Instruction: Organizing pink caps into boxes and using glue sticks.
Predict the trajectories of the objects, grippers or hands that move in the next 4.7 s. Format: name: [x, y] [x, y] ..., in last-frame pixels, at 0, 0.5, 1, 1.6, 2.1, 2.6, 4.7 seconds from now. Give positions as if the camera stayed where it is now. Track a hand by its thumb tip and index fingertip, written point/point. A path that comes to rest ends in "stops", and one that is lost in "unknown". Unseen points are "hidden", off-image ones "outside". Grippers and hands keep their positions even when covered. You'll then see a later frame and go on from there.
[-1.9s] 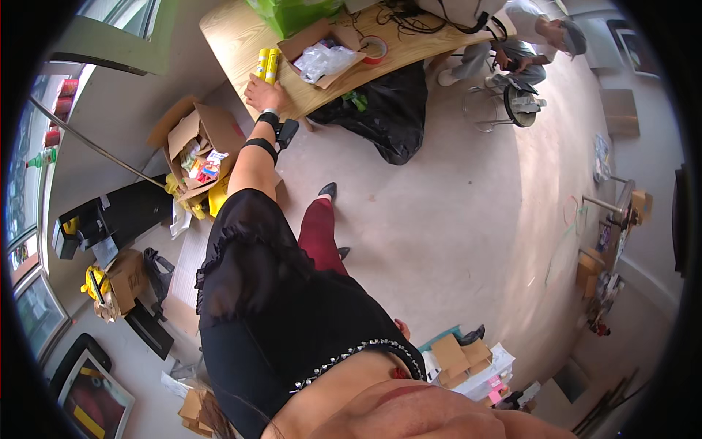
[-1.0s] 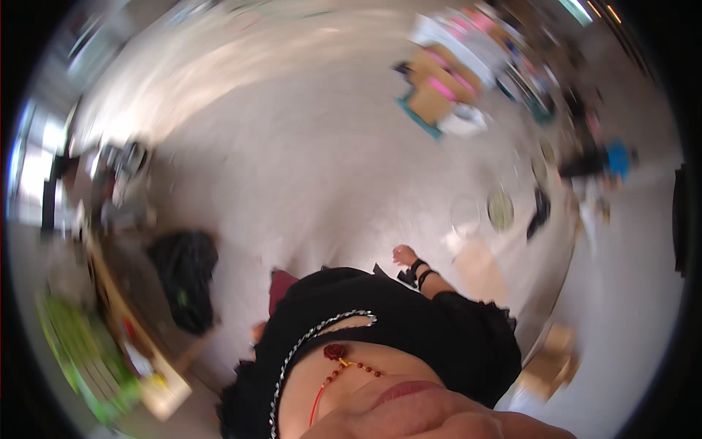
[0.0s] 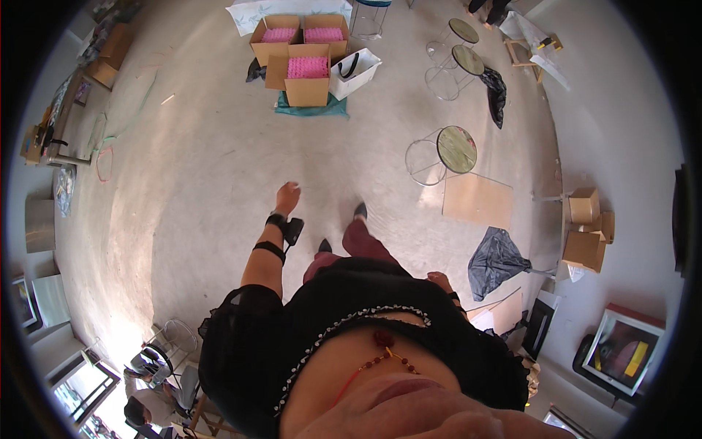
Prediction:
left hand: [299, 188]/[297, 184] [276, 225]/[272, 228] [323, 127]/[320, 132] [345, 61]/[332, 61] [374, 58]/[359, 64] [382, 53]/[367, 57] [376, 50]/[363, 54]
right hand: [425, 277]/[424, 273] [444, 190]/[442, 192] [458, 128]/[456, 129] [460, 73]/[460, 80] [449, 31]/[447, 35] [445, 33]/[444, 37] [448, 27]/[444, 25]

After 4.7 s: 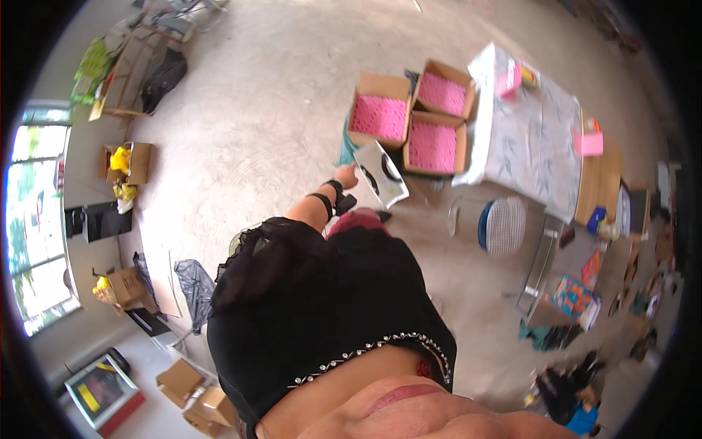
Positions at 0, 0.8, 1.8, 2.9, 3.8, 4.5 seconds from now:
left hand: [354, 178]/[354, 162] [346, 181]/[345, 162] [350, 182]/[351, 164] [354, 180]/[358, 162] [362, 177]/[367, 163] [372, 184]/[374, 165]
right hand: [421, 311]/[427, 308] [434, 291]/[434, 288] [436, 292]/[433, 290] [428, 304]/[428, 300] [420, 309]/[419, 309] [460, 272]/[458, 271]

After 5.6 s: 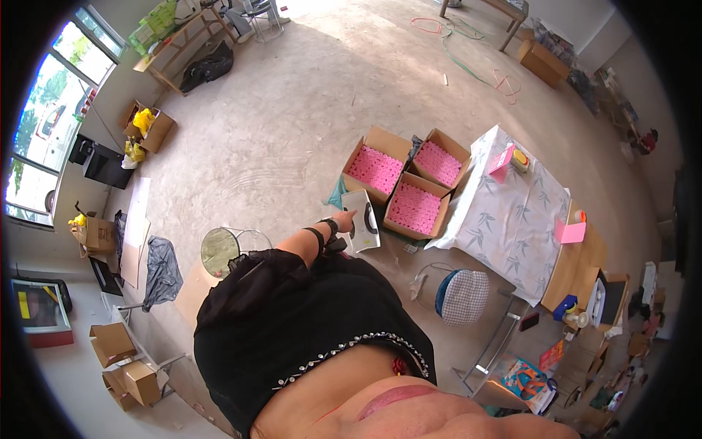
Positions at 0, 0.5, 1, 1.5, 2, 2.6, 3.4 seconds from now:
right hand: [408, 329]/[408, 334] [409, 328]/[408, 333] [411, 328]/[408, 328] [408, 330]/[407, 328] [401, 334]/[403, 332] [393, 346]/[392, 345] [409, 362]/[408, 360]

